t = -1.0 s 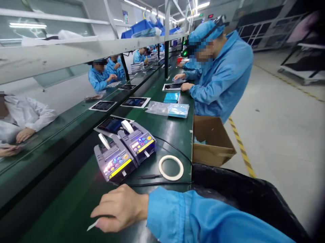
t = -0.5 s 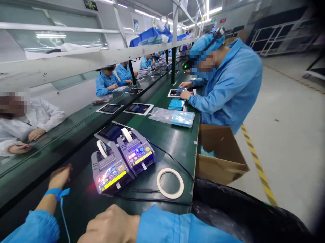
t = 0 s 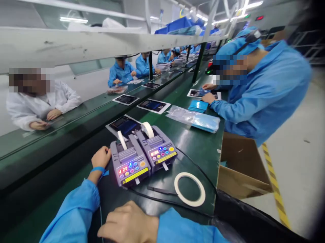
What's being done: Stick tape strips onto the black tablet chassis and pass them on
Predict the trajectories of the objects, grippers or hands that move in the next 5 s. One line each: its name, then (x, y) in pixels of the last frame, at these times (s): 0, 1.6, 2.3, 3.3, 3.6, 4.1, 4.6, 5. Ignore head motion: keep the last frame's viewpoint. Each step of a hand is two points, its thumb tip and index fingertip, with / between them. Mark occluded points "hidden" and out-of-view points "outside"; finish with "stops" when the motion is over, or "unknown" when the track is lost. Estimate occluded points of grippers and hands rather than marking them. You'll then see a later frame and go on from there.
black tablet chassis on white sheet: (124, 126) hidden outside outside outside stops

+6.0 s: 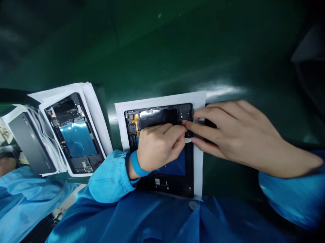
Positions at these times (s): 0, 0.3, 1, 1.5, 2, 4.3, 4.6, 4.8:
small white tape strip: (188, 140) (186, 141) (190, 120) (193, 121) (192, 120) (93, 105) stops
white tape strip: hidden hidden hidden hidden hidden hidden (240, 157) (158, 134)
left hand: (182, 132)/(181, 136) (177, 129)/(178, 132) (177, 128)/(178, 130) (177, 127)/(178, 130) (178, 127)/(177, 130) (163, 143)/(164, 134) (133, 163)/(131, 153) (136, 163)/(135, 152)
right hand: (193, 137)/(184, 127) (192, 144)/(187, 130) (194, 129)/(192, 121) (192, 126)/(191, 119) (192, 125)/(188, 121) unknown

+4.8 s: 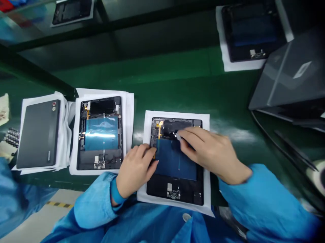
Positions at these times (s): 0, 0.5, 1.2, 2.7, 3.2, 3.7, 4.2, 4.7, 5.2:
black tablet chassis on white sheet: (176, 160) (176, 160) (176, 160) (98, 139) (91, 130) stops
black tablet chassis on white sheet: (252, 30) (252, 30) (252, 30) (252, 30) (201, 46) (195, 46) (197, 114) (191, 140) (189, 145)
white tape strip: (178, 136) (164, 123) (165, 124) (81, 101) stops
small white tape strip: hidden hidden hidden hidden hidden hidden (317, 110) (317, 110) (323, 105)
left hand: (156, 160)/(156, 150) (152, 165)/(154, 154) (152, 164)/(154, 155) (70, 134)/(65, 128) (173, 204)/(165, 197) (168, 200)/(160, 198) (168, 198)/(160, 196) (178, 181)/(182, 177) (183, 186)/(179, 187)
right hand: (184, 137)/(181, 133) (165, 124)/(162, 121) (164, 126)/(162, 122) (185, 151)/(180, 146) (195, 80)/(202, 70) (188, 76)/(192, 70) (201, 143)/(197, 150) (232, 162)/(226, 162) (316, 116)/(319, 112)

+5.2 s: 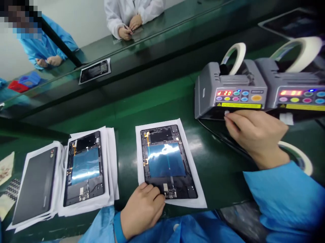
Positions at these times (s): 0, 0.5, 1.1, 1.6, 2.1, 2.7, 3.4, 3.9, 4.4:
small white tape strip: (227, 114) (177, 136) (180, 133) (182, 140) (181, 140) (180, 141) stops
left hand: (164, 201)/(163, 203) (182, 182)/(178, 181) (180, 170)/(177, 174) (177, 137)/(176, 137) (176, 136)/(177, 139) (178, 137)/(178, 140) (180, 137)/(179, 139) (179, 137)/(178, 141) (177, 136)/(176, 139)
right hand: (228, 122)/(227, 119) (181, 138)/(179, 137) (183, 135)/(181, 133) (185, 142)/(181, 137) (185, 143)/(182, 136) (183, 143)/(180, 134) stops

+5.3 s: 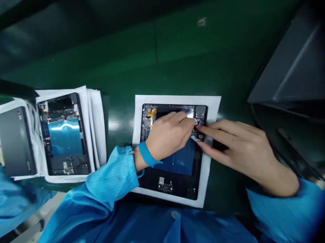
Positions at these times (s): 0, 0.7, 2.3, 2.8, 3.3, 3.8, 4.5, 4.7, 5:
small white tape strip: (194, 139) (201, 122) (195, 119) stops
white tape strip: hidden hidden hidden outside hidden hidden (148, 111) stops
left hand: (193, 126)/(190, 128) (193, 124)/(190, 127) (192, 119)/(191, 123) (203, 118)/(195, 119) (180, 207)/(176, 189) (175, 202)/(170, 203) (146, 176)/(148, 174) (147, 174)/(149, 173) (149, 174)/(149, 174)
right hand: (202, 140)/(198, 130) (206, 126)/(203, 120) (290, 157)/(317, 145) outside unknown

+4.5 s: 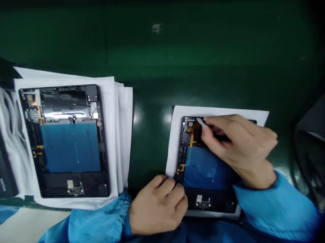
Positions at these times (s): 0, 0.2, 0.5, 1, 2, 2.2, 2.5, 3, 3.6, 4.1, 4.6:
black tablet chassis on white sheet: (212, 165) (212, 165) (212, 165) (212, 165) (212, 165) (212, 165) (212, 165) (212, 165) (211, 173) (86, 191) outside
small white tape strip: (241, 135) (241, 135) (241, 135) (241, 135) (241, 135) (241, 135) (241, 135) (241, 135) (241, 135) (135, 134) outside
white tape strip: (201, 122) (201, 122) (201, 123) (195, 124) (193, 126) (193, 126) (193, 126) (193, 126) (193, 126) (39, 113) hidden
left hand: (183, 200)/(182, 194) (184, 196)/(183, 193) (185, 196)/(183, 194) (185, 196)/(182, 195) (187, 206)/(179, 201) (188, 203)/(180, 198) (188, 202)/(180, 197) (186, 197)/(181, 193) (217, 229)/(199, 188) outside/(50, 194) outside
right hand: (204, 126)/(205, 122) (205, 126)/(204, 123) (205, 127)/(202, 123) (199, 130)/(197, 121) (207, 161)/(198, 150) (209, 157)/(202, 148) (209, 156)/(201, 147) (218, 164)/(207, 152) (248, 168)/(245, 170) (244, 185)/(240, 176) (225, 167)/(226, 159)

